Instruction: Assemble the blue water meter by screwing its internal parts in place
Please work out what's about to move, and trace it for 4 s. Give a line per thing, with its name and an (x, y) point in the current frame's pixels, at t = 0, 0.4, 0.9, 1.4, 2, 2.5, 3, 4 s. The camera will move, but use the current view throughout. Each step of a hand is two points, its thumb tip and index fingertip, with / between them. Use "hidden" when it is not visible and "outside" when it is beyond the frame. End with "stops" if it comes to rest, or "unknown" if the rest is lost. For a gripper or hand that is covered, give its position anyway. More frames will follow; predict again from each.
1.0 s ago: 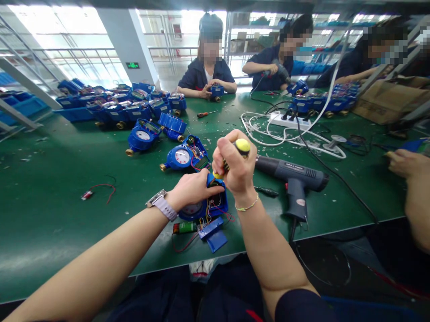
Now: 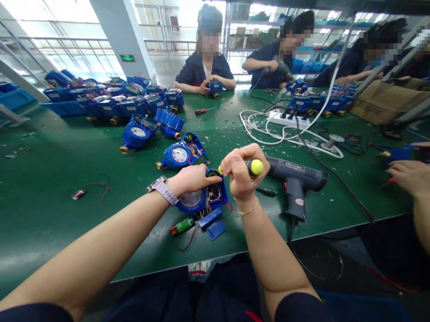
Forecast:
yellow and black screwdriver: (236, 168) (235, 171) (243, 185) (235, 158) (236, 154) (263, 170) (239, 154) (259, 189)
left hand: (222, 178)/(206, 177) (224, 179)/(209, 174) (222, 177)/(207, 175) (221, 176)/(207, 176) (216, 174)/(204, 176) (214, 170)/(213, 176) (222, 177)/(217, 170) unknown
right hand: (231, 154)/(234, 164) (231, 152)/(235, 161) (239, 183)/(247, 181) (225, 140)/(234, 154) (232, 133)/(240, 145) (284, 143)/(280, 155) (250, 136)/(241, 139) (269, 189)/(265, 191)

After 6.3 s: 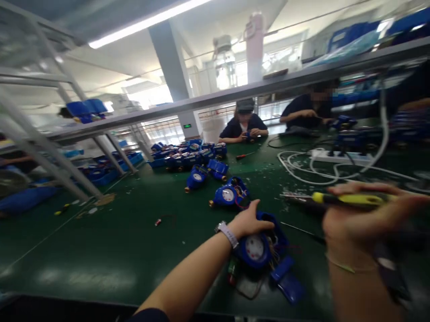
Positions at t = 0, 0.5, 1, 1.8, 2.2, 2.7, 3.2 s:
yellow and black screwdriver: (333, 199) (262, 212) (256, 206) stops
open blue water meter with dangling wired parts: (261, 243) (254, 252) (245, 255) (243, 255) (244, 255) (238, 241) (247, 254)
green cylindrical battery: hidden (261, 232) (255, 231) (258, 235) (257, 236) (276, 239) (323, 268)
left hand: (276, 227)/(259, 199) (261, 243)/(252, 211) (252, 243)/(245, 214) (254, 244)/(246, 218) (252, 244)/(248, 220) (246, 227)/(239, 214) (255, 238)/(246, 212)
right hand: (426, 196)/(369, 192) (281, 201)/(277, 203) (250, 237)/(253, 228) (257, 238)/(254, 233) (251, 240)/(256, 237) (274, 246)/(273, 235) (335, 269)/(324, 274)

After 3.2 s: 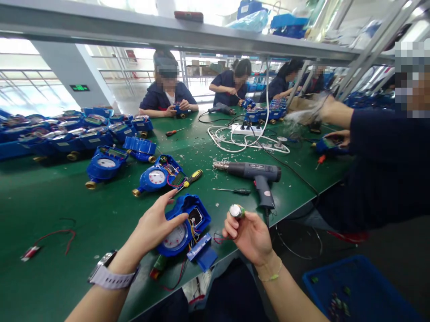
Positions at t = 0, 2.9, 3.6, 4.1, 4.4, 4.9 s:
open blue water meter with dangling wired parts: (182, 229) (182, 227) (182, 227) (185, 226) (182, 222) (140, 256)
left hand: (187, 212)/(177, 189) (171, 245)/(166, 233) (153, 268)/(153, 266) (171, 237)/(159, 210) (172, 220)/(168, 197) (104, 256)/(119, 234)
right hand: (243, 210)/(238, 217) (352, 307)/(355, 314) (227, 292)/(220, 284) (196, 267)/(198, 238) (197, 252)/(195, 230) (167, 247)/(175, 218)

